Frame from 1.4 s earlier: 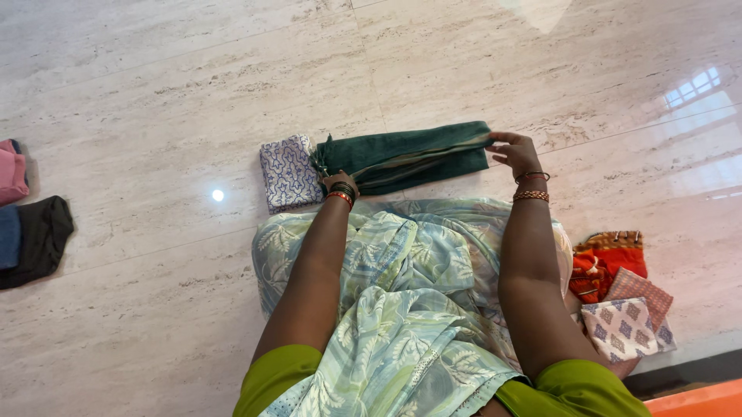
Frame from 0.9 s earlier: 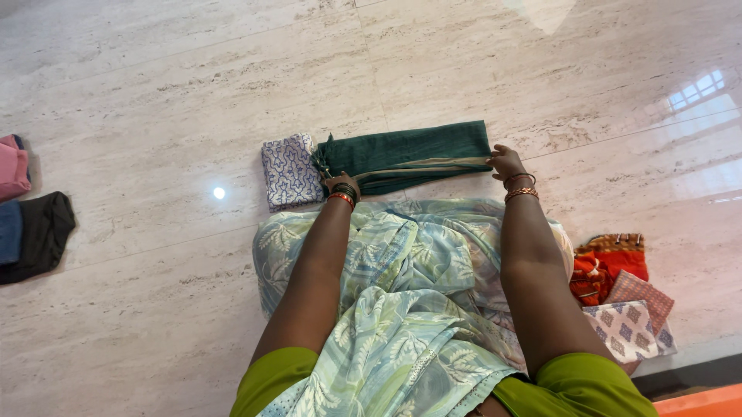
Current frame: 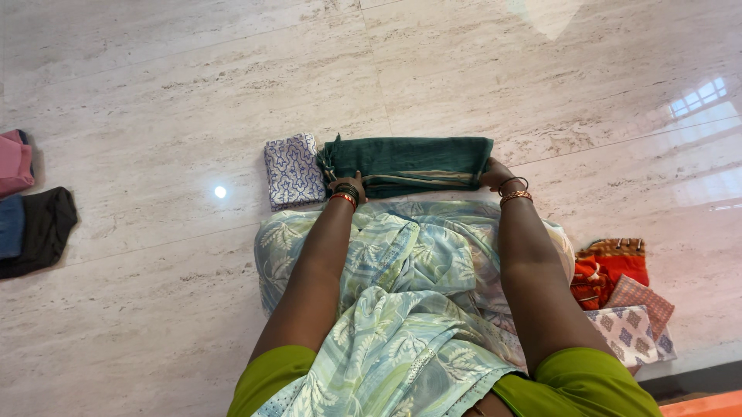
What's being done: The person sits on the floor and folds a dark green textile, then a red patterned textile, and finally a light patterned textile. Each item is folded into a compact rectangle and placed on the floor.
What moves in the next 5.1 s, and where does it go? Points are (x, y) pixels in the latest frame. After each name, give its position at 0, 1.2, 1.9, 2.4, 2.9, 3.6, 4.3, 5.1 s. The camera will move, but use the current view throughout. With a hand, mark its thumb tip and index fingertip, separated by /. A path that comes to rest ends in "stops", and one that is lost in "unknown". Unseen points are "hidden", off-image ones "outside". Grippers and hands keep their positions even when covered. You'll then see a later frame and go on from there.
dark green tasseled textile: (406, 164) (410, 164) (412, 162) (411, 163) (383, 161) (381, 155) (375, 157) (404, 155)
left hand: (370, 200)/(358, 168) (364, 192)/(350, 191) (400, 190)/(400, 160) (413, 217)/(419, 185) (406, 148)/(404, 161) (380, 133)/(366, 105) (394, 140)/(386, 110) (374, 171)/(371, 129)
right hand: (476, 179)/(479, 160) (484, 173)/(485, 173) (477, 164)/(490, 169) (485, 144)/(486, 146) (418, 155)/(419, 140) (406, 180)/(410, 143) (409, 174)/(415, 153) (424, 177)/(424, 144)

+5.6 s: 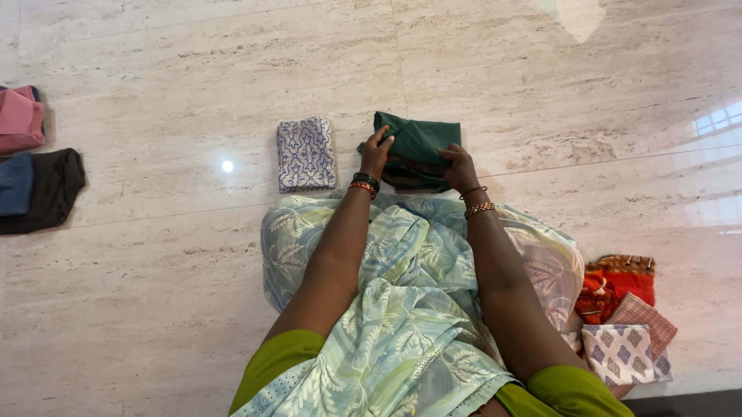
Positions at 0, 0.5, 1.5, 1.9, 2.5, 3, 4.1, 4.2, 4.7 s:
dark green tasseled textile: (419, 151) (412, 156) (409, 158) (414, 151) (418, 154) (419, 153) (422, 158) (423, 158) (433, 145)
left hand: (394, 135)/(388, 123) (381, 161)/(371, 136) (386, 187)/(392, 182) (392, 183)/(392, 170) (397, 183)/(402, 180) (397, 180)/(404, 173) (409, 142)/(409, 129) (410, 144)/(411, 132) (402, 132)/(411, 129)
right hand: (448, 167)/(433, 151) (440, 179)/(422, 170) (451, 181)/(452, 173) (461, 167)/(462, 166) (450, 177)/(448, 166) (442, 165)/(453, 158) (449, 147)/(458, 128) (441, 158)/(449, 138) (457, 144)/(455, 133)

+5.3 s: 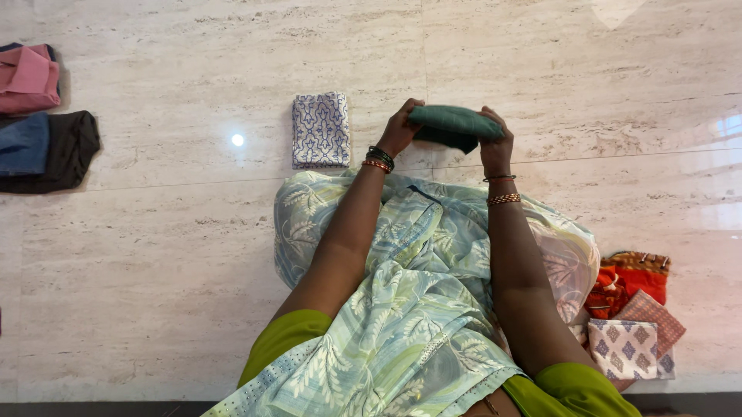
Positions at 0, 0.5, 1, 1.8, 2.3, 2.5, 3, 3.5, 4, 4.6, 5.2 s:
dark green tasseled textile: (453, 124) (438, 137) (440, 143) (446, 143) (441, 148) (445, 149) (439, 150) (440, 149) (440, 156) (536, 110) (595, 153)
left hand: (424, 115)/(426, 106) (413, 166)/(414, 153) (413, 143)/(404, 129) (415, 152)/(427, 128) (416, 160)/(422, 131) (414, 164)/(421, 132) (413, 168)/(419, 136) (410, 163)/(419, 135) (409, 166)/(420, 137) (406, 156)/(396, 133) (412, 167)/(405, 144)
right hand: (474, 126)/(478, 112) (456, 165)/(454, 152) (463, 151)/(466, 147) (476, 146)/(479, 147) (450, 152)/(448, 120) (414, 177)/(419, 143) (449, 158)/(469, 134) (453, 160)/(472, 132) (444, 155)/(467, 127) (542, 110)/(570, 90) (597, 164)/(606, 160)

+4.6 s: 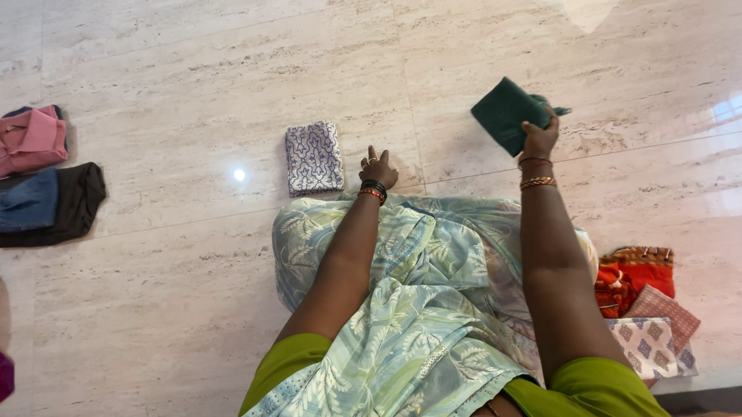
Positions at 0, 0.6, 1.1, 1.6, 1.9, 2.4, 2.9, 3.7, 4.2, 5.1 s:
dark green tasseled textile: (511, 116) (583, 155) (562, 146) (544, 148) stops
red patterned textile: (634, 273) (634, 273) (634, 273) (634, 273) (627, 272) (619, 291) (640, 289) (460, 164) (513, 183) (537, 182)
pink checked cloth: (668, 312) (668, 312) (668, 312) (668, 312) (668, 312) (660, 324) (699, 278) (480, 119) (540, 153) (535, 161)
white diamond-patterned cloth: (642, 346) (642, 346) (642, 346) (642, 346) (642, 346) (639, 350) (615, 294) (531, 166) (586, 195) (575, 199)
white diamond-patterned cloth: (686, 363) (686, 363) (686, 363) (686, 363) (686, 363) (664, 370) (595, 312) (624, 265) stops
left hand: (398, 171)/(387, 150) (404, 181)/(396, 159) (405, 182)/(398, 160) (405, 180)/(397, 157) (403, 179)/(396, 157) (404, 178)/(396, 154) (404, 176)/(397, 152) (412, 175)/(404, 151) (412, 177)/(405, 153) (411, 180)/(405, 163)
right hand: (523, 116)/(547, 94) (583, 161)/(592, 157) (569, 161)/(594, 154) (598, 194)/(632, 187) (591, 267)/(657, 264) (601, 302)/(680, 316) (695, 268)/(721, 279) (502, 136)/(494, 116) (554, 150)/(550, 133) (571, 159)/(575, 153)

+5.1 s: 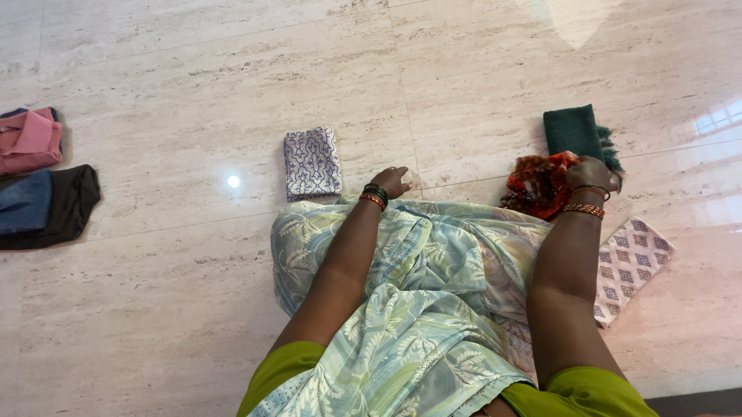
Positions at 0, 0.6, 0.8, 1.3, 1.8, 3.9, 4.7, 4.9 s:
red patterned textile: (540, 185) (494, 139) (445, 152) (424, 175) (427, 181) (470, 44) (441, 148) (441, 144)
left hand: (413, 186)/(407, 168) (442, 172)/(433, 132) (440, 162)/(432, 110) (388, 148)/(395, 148) (425, 170)/(419, 163) (268, 4)/(274, 10) (382, 174)/(382, 172) (403, 174)/(405, 169)
right hand: (569, 166)/(573, 160) (547, 123)/(533, 120) (492, 142)/(472, 136) (470, 147)/(469, 137) (432, 173)/(428, 155) (722, 56)/(690, 47) (500, 183)/(496, 181) (465, 189)/(459, 168)

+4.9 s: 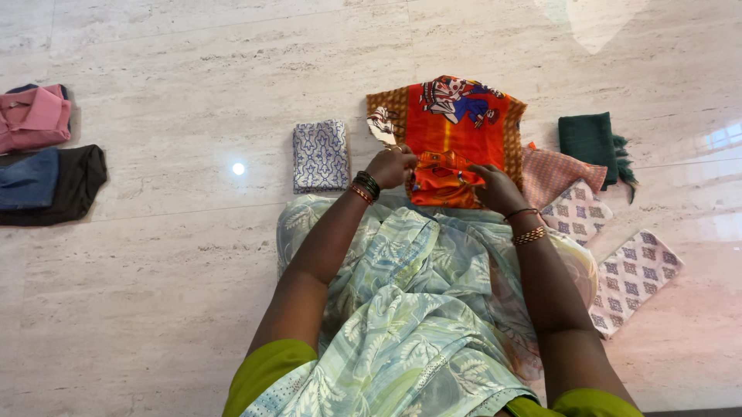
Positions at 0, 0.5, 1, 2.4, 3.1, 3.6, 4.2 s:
red patterned textile: (452, 141) (459, 136) (448, 135) (443, 155) (438, 155) (423, 151) (412, 151)
left hand: (411, 170)/(414, 165) (444, 178)/(436, 165) (396, 130)/(397, 116) (335, 137)/(333, 136) (330, 101)/(324, 104) (432, 157)/(439, 154) (434, 172)/(433, 157)
right hand: (473, 189)/(468, 167) (445, 181)/(443, 178) (470, 163)/(465, 150) (611, 144)/(596, 143) (556, 138)/(552, 128) (489, 154)/(491, 131) (463, 160)/(462, 134)

